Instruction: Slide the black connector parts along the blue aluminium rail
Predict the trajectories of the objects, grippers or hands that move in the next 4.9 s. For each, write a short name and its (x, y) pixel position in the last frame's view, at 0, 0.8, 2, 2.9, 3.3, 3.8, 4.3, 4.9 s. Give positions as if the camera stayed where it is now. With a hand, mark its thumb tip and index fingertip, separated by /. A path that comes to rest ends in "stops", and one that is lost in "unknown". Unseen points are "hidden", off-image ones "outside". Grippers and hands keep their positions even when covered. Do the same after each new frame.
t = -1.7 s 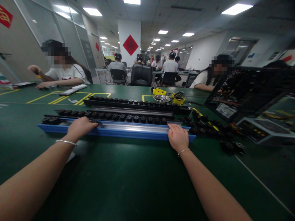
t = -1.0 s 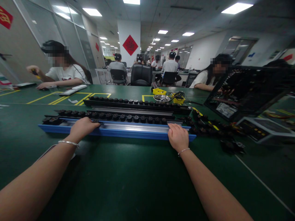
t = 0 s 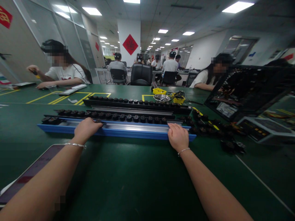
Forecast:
black connector part: (98, 123) (99, 123) (104, 124) (105, 124) stops
left hand: (102, 124)/(96, 128) (104, 123)/(98, 125) (108, 124)/(103, 124) (109, 124)/(104, 124) (110, 124)/(104, 125) stops
right hand: (170, 129)/(168, 124) (170, 129)/(168, 124) (163, 135)/(166, 135) stops

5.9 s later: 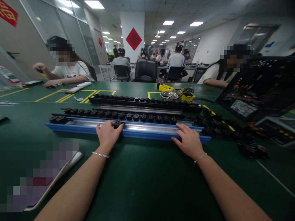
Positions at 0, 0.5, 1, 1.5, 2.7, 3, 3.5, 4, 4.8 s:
black connector part: (118, 125) (119, 124) (121, 125) (122, 125) (126, 125) (127, 125) (129, 125) (132, 125) (135, 126)
left hand: (122, 124)/(116, 126) (123, 124)/(117, 126) (125, 124)/(119, 126) (125, 125)/(120, 126) (127, 126)/(124, 125) (128, 126)/(126, 126) (129, 126)/(127, 126) (131, 127)/(130, 126) (133, 128)/(133, 128)

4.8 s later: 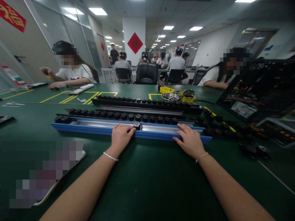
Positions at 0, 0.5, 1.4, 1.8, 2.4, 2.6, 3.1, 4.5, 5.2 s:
black connector part: (137, 126) (138, 126) (140, 125) (140, 126) (142, 126) (144, 126) (146, 126) (150, 127) (153, 127)
right hand: (174, 137)/(176, 134) (175, 138)/(176, 134) (146, 136)/(142, 129) (148, 136)/(143, 130) (148, 136)/(145, 130) (149, 136)/(146, 130) (150, 137)/(148, 130) (152, 136)/(152, 131) (153, 130)/(157, 123)

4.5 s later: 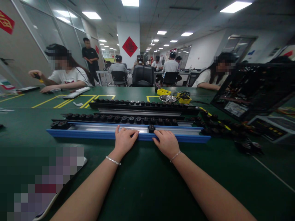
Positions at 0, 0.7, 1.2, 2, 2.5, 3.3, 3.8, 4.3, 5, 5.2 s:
black connector part: (151, 129) (154, 129) (156, 129) (158, 129) (160, 129) (162, 129) (164, 130) (166, 130) stops
right hand: (154, 138)/(154, 133) (154, 132)/(158, 125) (154, 130)/(156, 126) (157, 130)/(159, 127) (158, 130)/(160, 127) (161, 131)/(163, 127) (162, 131)/(164, 127) (164, 130)/(166, 127) stops

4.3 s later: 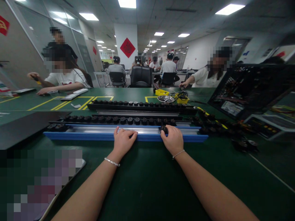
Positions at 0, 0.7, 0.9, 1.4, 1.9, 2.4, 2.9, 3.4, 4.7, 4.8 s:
black connector part: (164, 130) (165, 130) (166, 130) (167, 130) (169, 130) (170, 130) (172, 130) (173, 130) (177, 129) (177, 129)
right hand: (163, 131)/(165, 127) (164, 130)/(166, 127) (165, 130)/(166, 127) (166, 130)/(167, 127) (168, 130)/(169, 127) (169, 130)/(170, 129) (171, 130)/(172, 129) (172, 130)/(174, 130) (176, 130)/(178, 131) (176, 130)/(178, 131)

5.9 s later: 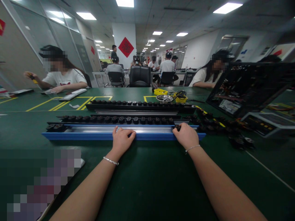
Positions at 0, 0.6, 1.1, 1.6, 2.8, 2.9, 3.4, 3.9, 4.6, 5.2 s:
black connector part: (178, 128) (181, 128) (183, 128) (185, 127) (191, 127) (192, 127) (195, 127) (196, 128) (199, 128) (200, 128)
right hand: (175, 128)/(179, 129) (178, 128)/(182, 129) (181, 128)/(184, 129) (182, 128)/(186, 129) (187, 128)/(191, 129) (188, 128)/(192, 129) (190, 128)/(194, 128) (192, 128)/(196, 128) (195, 128)/(199, 128) (196, 129)/(199, 128)

